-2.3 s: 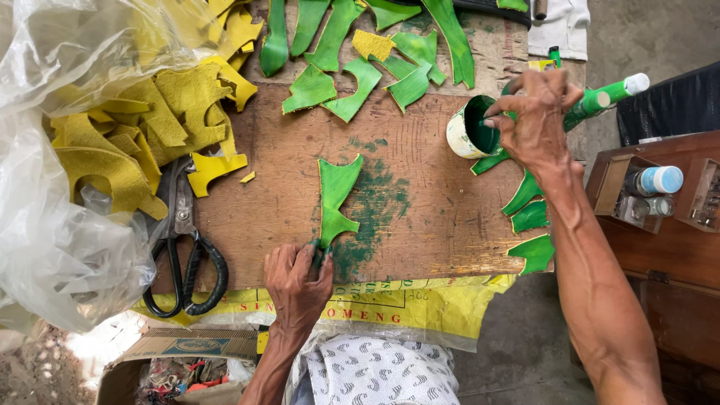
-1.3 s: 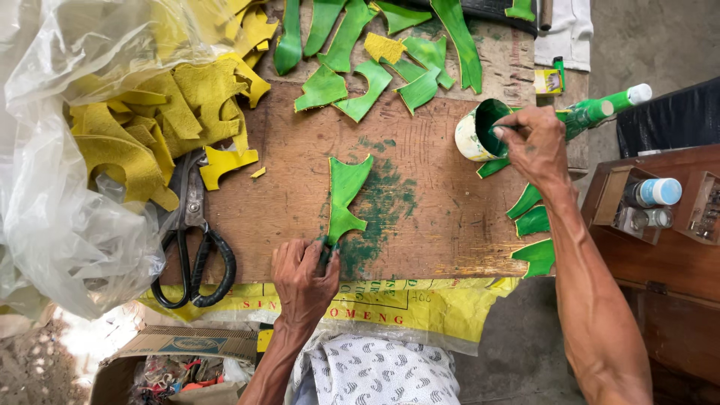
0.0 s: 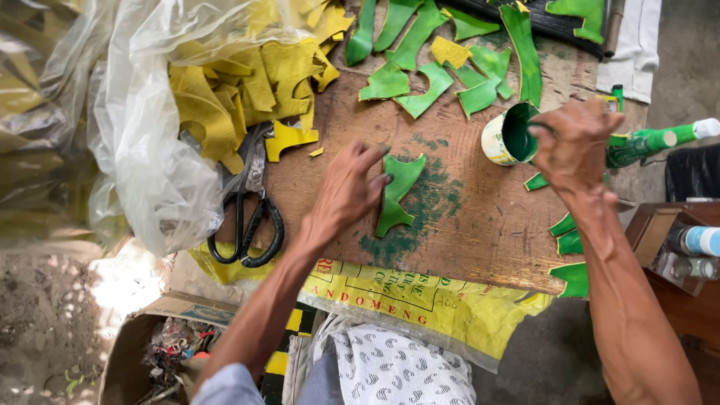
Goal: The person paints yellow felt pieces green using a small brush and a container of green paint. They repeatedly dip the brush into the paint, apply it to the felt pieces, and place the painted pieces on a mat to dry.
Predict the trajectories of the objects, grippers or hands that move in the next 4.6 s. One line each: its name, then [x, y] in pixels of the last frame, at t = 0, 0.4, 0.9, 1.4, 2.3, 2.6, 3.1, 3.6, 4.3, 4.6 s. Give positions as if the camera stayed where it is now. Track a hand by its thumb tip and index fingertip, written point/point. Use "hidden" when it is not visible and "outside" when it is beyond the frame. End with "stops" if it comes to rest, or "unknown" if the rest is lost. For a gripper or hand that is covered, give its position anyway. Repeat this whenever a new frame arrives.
small green-stained paint dauber: [531, 128] [401, 206] [388, 218] [375, 229] hidden hidden hidden hidden hidden hidden
left hand: [386, 182]/[382, 153] [379, 158]/[378, 146] [382, 157]/[376, 147] [374, 148]/[376, 140] [376, 150]/[378, 143] [373, 150]/[376, 145] [375, 151]/[377, 147] [376, 147]/[379, 142] [377, 151]/[378, 143] [379, 146]/[384, 138]
right hand: [526, 124]/[534, 125] [401, 205]/[401, 199] [391, 182]/[388, 191] [388, 207]/[382, 219] [402, 198]/[400, 209] [405, 202]/[404, 210] [392, 191]/[394, 194] [393, 168]/[388, 177] [392, 222]/[391, 223] [387, 238]/[383, 246]

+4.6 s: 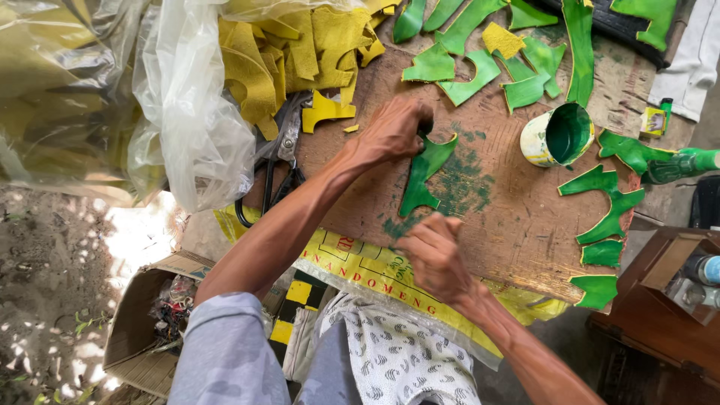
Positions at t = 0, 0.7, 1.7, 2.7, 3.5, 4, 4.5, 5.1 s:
small green-stained paint dauber: hidden [435, 191] hidden [414, 156] hidden hidden hidden hidden
green flared cutout with side spur: [422, 172] [416, 184] [418, 179] [413, 193] [408, 186] [413, 190] [414, 186] [415, 183]
left hand: [419, 134]/[424, 126] [403, 232]/[396, 220] [405, 238]/[395, 231] [404, 246]/[393, 241] [401, 240]/[392, 233] stops
right hand: [418, 226]/[413, 233] [437, 190]/[441, 186] [423, 188]/[420, 193] [424, 154]/[421, 161] [407, 186]/[404, 192] [430, 161]/[428, 166] [419, 199]/[416, 203] [410, 210]/[410, 211]

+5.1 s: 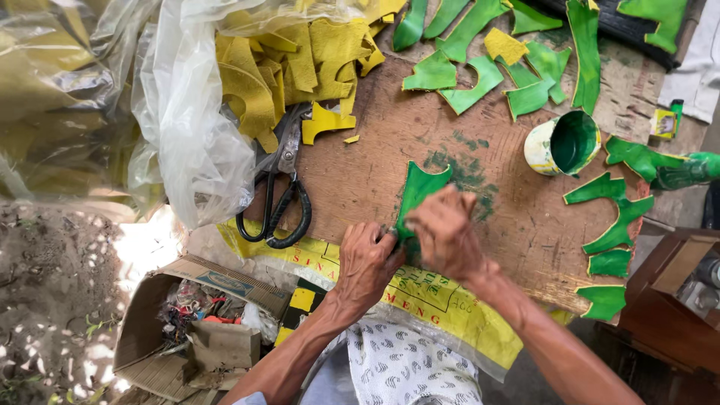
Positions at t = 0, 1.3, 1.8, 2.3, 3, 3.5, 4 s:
small green-stained paint dauber: hidden [448, 183] [467, 174] [497, 248] [513, 239] stops
green flared cutout with side spur: [419, 191] [423, 186] [420, 179] [588, 80] [633, 125] [614, 137] [611, 143]
long green strip cutout: [587, 54] [587, 54] [587, 54] [587, 54] [587, 54] [587, 54] [570, 99]
left hand: [404, 248]/[393, 244] [409, 145]/[423, 144] [403, 141]/[412, 143] [535, 57]/[570, 56] [595, 127]/[599, 116] [573, 135]/[576, 116] [577, 80]/[592, 80]
right hand: [413, 219]/[413, 220] [447, 181]/[450, 177] [469, 171]/[472, 170] [499, 249]/[504, 248] [513, 243]/[520, 239] [514, 243]/[522, 238] [512, 249]/[520, 243]

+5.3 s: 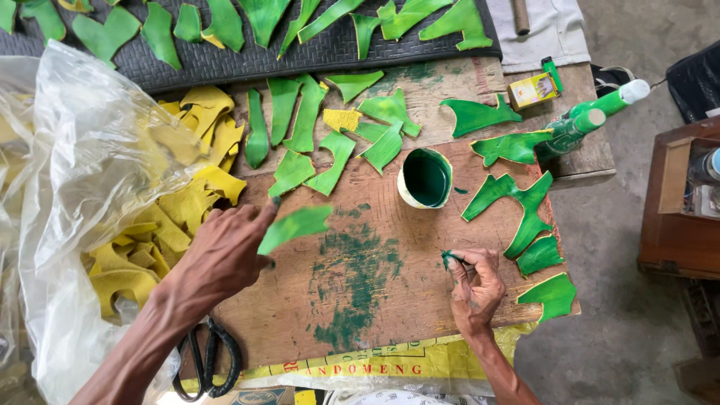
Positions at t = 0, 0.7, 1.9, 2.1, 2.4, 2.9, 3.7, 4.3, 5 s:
small green-stained paint dauber: [448, 259] [445, 263] [447, 264] [446, 264] [446, 262] [447, 258] [457, 251] [463, 259] [441, 268]
green triangular cutout with foot: [461, 23] [461, 23] [461, 23] [461, 23] [461, 23] [461, 23] [401, 25] [373, 259] [370, 247]
long green strip cutout: [295, 227] hidden [281, 248] [281, 248] [281, 248] hidden hidden hidden hidden
short wide green cutout: [384, 147] [380, 147] [300, 243] [300, 243] [300, 243] [300, 243] [300, 243] [316, 253] [279, 223]
green notched cutout: [388, 109] [388, 109] [397, 130] [399, 136] [401, 120] [267, 242] [278, 241] [284, 240] [255, 215]
small rough yellow cutout: [341, 119] [341, 119] [341, 119] [341, 119] [311, 176] [253, 285] [237, 303] [224, 318] [224, 318]
left hand: [274, 265]/[276, 195] [379, 152]/[387, 115] [414, 121]/[438, 108] [406, 122]/[419, 121] [401, 101]/[426, 92] [292, 233]/[296, 162] [384, 72]/[377, 39] [311, 274]/[317, 261] [355, 295]/[352, 284]
right hand: [448, 260]/[452, 254] [448, 265]/[451, 259] [449, 266]/[452, 260] [449, 266]/[451, 259] [448, 263]/[451, 256] [448, 260]/[451, 253] [460, 255]/[463, 249] [466, 258]/[469, 254] [439, 270]/[441, 262]

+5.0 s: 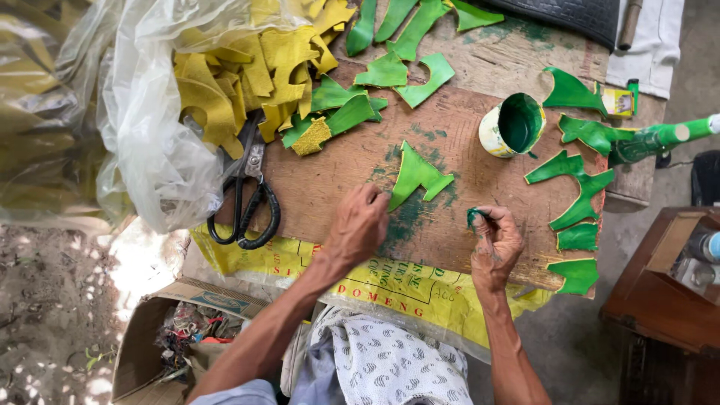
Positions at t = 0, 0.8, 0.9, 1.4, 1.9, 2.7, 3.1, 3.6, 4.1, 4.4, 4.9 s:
small green-stained paint dauber: [475, 216] [410, 207] [404, 211] [406, 216] [401, 215] [407, 181] hidden hidden hidden hidden hidden
green triangular cutout with foot: [415, 177] [383, 195] stops
left hand: [384, 211]/[387, 200] [374, 234]/[363, 229] [373, 234]/[363, 228] [373, 234]/[362, 231] [372, 235]/[361, 230] [374, 236]/[363, 230] [373, 232]/[363, 230] [359, 232]/[356, 227] stops
right hand: [473, 216]/[478, 211] [413, 211]/[415, 208] [407, 210]/[410, 210] [413, 207]/[417, 212] [403, 208]/[408, 211] [403, 179]/[405, 184] [385, 191]/[388, 193] [385, 190]/[384, 196] [389, 180]/[389, 188] [392, 176]/[388, 188] [392, 170]/[393, 175]

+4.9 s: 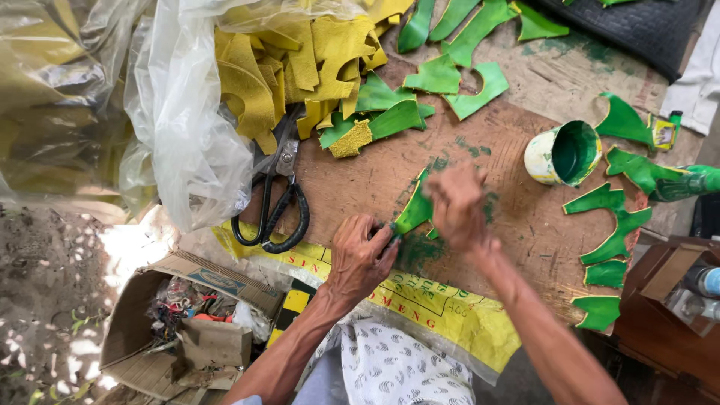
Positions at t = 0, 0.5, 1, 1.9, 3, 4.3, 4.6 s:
small green-stained paint dauber: hidden [442, 194] hidden hidden hidden [396, 247] hidden
green triangular cutout with foot: [417, 205] [421, 201] [432, 195] [426, 180] [434, 183] [398, 217] [395, 218]
left hand: [395, 242]/[390, 232] [391, 210]/[411, 176] [406, 164]/[422, 155] [414, 144]/[418, 143] [419, 143]/[426, 139] [362, 250]/[355, 218] [368, 250]/[359, 219]
right hand: [432, 180]/[431, 186] [443, 196]/[447, 191] [426, 231]/[421, 238] [432, 195]/[429, 201] [411, 225]/[409, 235] [393, 247]/[396, 243] [399, 216]/[396, 222]

